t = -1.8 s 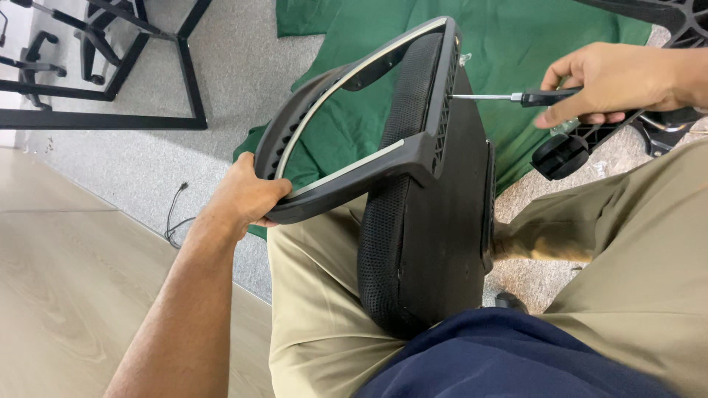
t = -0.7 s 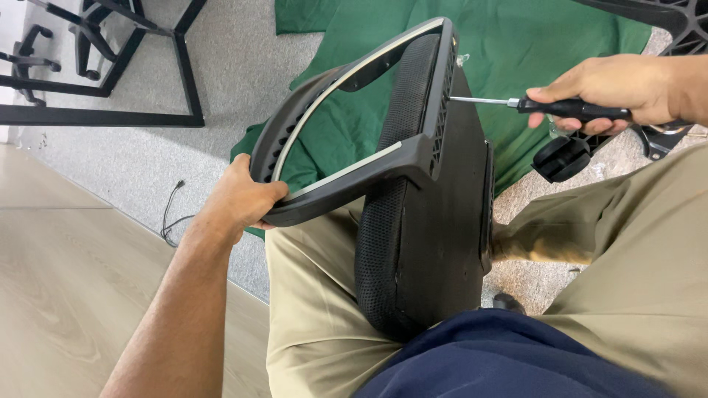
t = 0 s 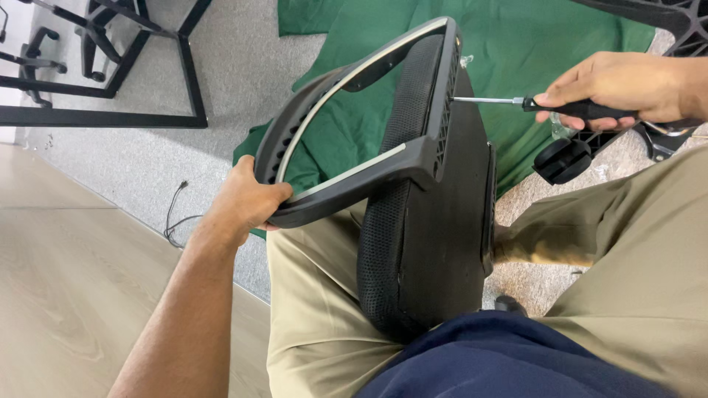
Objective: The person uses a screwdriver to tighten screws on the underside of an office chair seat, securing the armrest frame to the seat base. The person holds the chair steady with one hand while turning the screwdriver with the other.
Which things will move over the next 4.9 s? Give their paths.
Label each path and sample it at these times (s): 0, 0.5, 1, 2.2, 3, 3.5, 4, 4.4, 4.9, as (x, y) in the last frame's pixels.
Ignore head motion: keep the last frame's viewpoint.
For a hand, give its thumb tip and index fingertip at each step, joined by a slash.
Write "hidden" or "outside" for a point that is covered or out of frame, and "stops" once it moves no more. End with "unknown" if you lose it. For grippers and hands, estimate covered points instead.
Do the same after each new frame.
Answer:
black-handled screwdriver: (537, 104) (536, 95) (540, 90) (539, 111) (541, 91) (543, 105) (544, 78) (542, 92) (538, 97)
right hand: (542, 105)/(546, 119) (542, 106)/(552, 91) (554, 108)/(559, 85) (539, 117)/(552, 122) (550, 105)/(560, 97) (545, 100)/(557, 110) (557, 92)/(560, 69) (550, 110)/(566, 97) (542, 98)/(549, 112)

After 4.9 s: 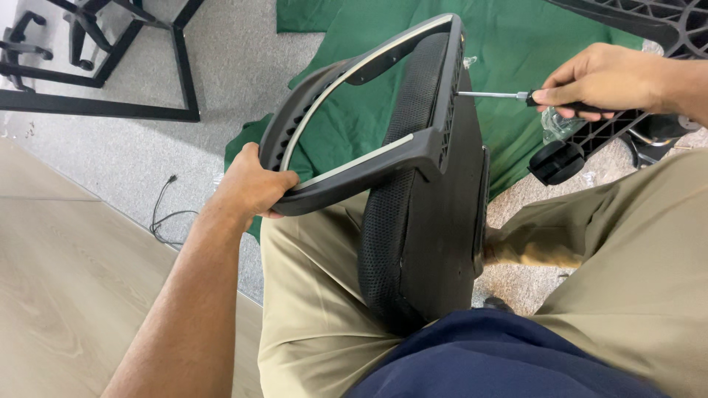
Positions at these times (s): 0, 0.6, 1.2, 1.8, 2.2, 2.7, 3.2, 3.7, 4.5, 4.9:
black-handled screwdriver: (534, 97) (533, 101) (516, 103) (513, 105) (515, 108) (523, 125) (528, 133) (513, 129) (507, 123) (511, 122)
left hand: (292, 179)/(272, 164) (379, 107)/(344, 71) (431, 144)/(395, 110) (443, 166)/(384, 97) (444, 179)/(389, 96) (431, 216)/(392, 123) (432, 213)/(406, 125) (433, 139)/(391, 96) (438, 151)/(390, 114) (439, 163)/(426, 64)
right hand: (539, 98)/(544, 113) (531, 107)/(546, 119) (528, 125)/(526, 103) (524, 121)/(517, 98) (523, 122)/(521, 99) (533, 139)/(533, 124) (530, 147)/(529, 124) (522, 147)/(508, 119) (510, 135)/(527, 142) (525, 139)/(528, 119)

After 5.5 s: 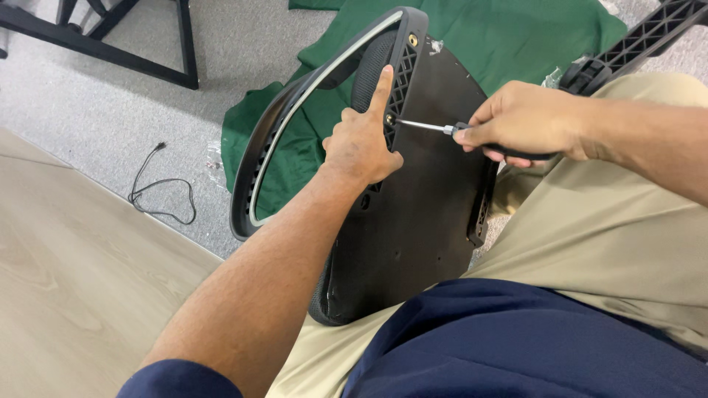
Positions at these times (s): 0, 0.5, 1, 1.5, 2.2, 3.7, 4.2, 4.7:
black office chair seat with armrests: (385, 171) (385, 171) (387, 172) (385, 174) (376, 169) hidden hidden (225, 115)
black-handled screwdriver: (460, 132) (463, 128) (467, 132) (463, 116) (469, 127) (482, 102) (475, 125) (470, 125)
left hand: (398, 164)/(386, 66) (401, 160)/(383, 64) (398, 160)/(382, 67) (397, 163)/(383, 70) (386, 137)/(358, 118) unknown
right hand: (460, 140)/(474, 156) (469, 148)/(480, 132) (458, 141)/(466, 152) (457, 128)/(472, 133) (455, 146)/(469, 153) (475, 123)/(478, 124) (476, 147)/(470, 139) (470, 149)/(469, 143)

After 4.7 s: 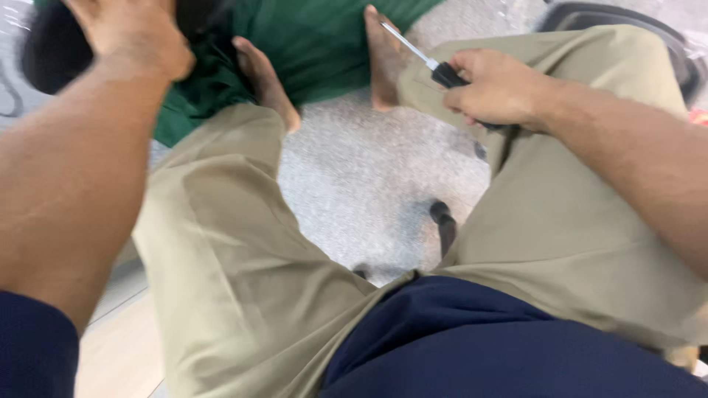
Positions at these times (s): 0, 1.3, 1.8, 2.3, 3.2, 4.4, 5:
black office chair seat with armrests: (83, 39) outside hidden hidden (204, 38) (197, 39) (213, 35)
black-handled screwdriver: (444, 73) (442, 83) (436, 91) (440, 97) (472, 81) (480, 82) (481, 75)
left hand: (172, 55)/outside (206, 86)/(218, 57) unknown
right hand: (443, 105)/(441, 95) (449, 112)/(443, 97) (445, 116)/(440, 102) (450, 123)/(445, 105) (461, 109)/(470, 106) (470, 91)/(486, 87) (473, 85)/(486, 71)

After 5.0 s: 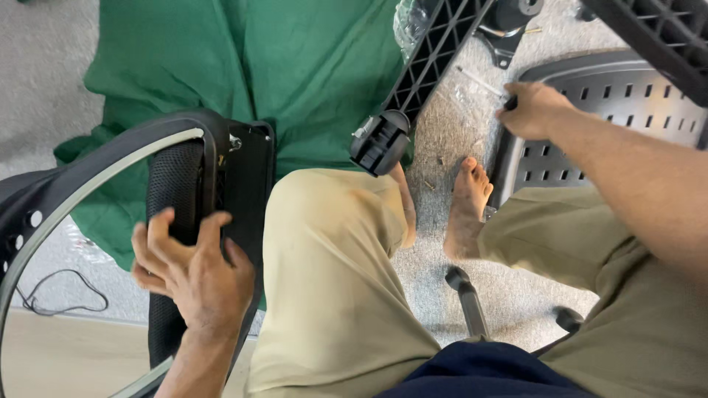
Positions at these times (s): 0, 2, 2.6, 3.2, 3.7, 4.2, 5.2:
black office chair seat with armrests: (194, 227) (208, 250) (221, 267) (179, 220) (184, 229) (214, 256) (262, 266)
black-handled screwdriver: (506, 99) hidden (480, 144) (459, 250) (434, 248) (449, 281) (461, 255)
left hand: (228, 244)/(225, 222) (267, 217)/(256, 214) (245, 238)/(185, 191) (201, 243)/(134, 185) (210, 275)/(122, 194) (218, 264)/(138, 200) (253, 250)/(170, 202)
right hand: (500, 117)/(510, 90) (470, 141)/(490, 138) (491, 177)/(501, 172) (483, 285)/(462, 277) (452, 276)/(444, 273) (467, 295)/(468, 290) (475, 274)/(486, 264)

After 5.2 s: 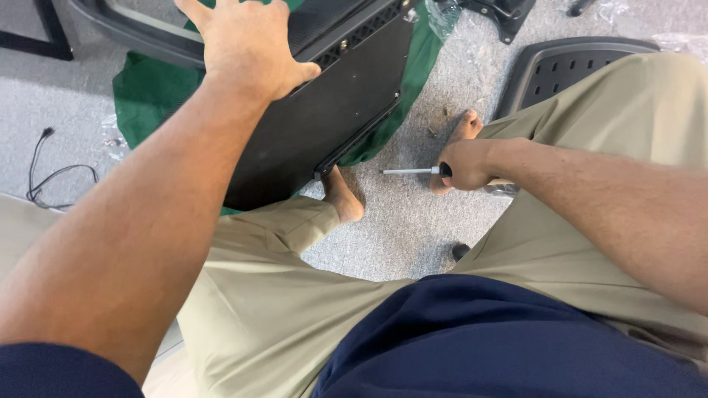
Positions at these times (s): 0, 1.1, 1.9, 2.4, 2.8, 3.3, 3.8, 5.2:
black office chair seat with armrests: (310, 94) (297, 88) (289, 90) (276, 92) (285, 95) (294, 87) (305, 85) (328, 92)
black-handled screwdriver: (441, 169) (451, 157) (450, 66) (416, 56) (404, 62) (415, 52) (432, 10) (467, 21)
brass screw: hidden hidden (417, 77) (373, 17) (380, 15) (388, 14) (396, 12) (433, 24)
left hand: (311, 73)/(277, 11) (250, 94)/(227, 29) (212, 98)/outside (241, 121)/(195, 30) (283, 112)/(238, 16) (303, 94)/(276, 8) (305, 109)/(292, 5) (301, 97)/outside
right hand: (449, 183)/(458, 182) (458, 175)/(452, 173) (427, 87)/(421, 77) (389, 13)/(385, 18) (374, 17)/(370, 20) (386, 6)/(387, 11) (399, 19)/(403, 17) (436, 35)/(438, 39)

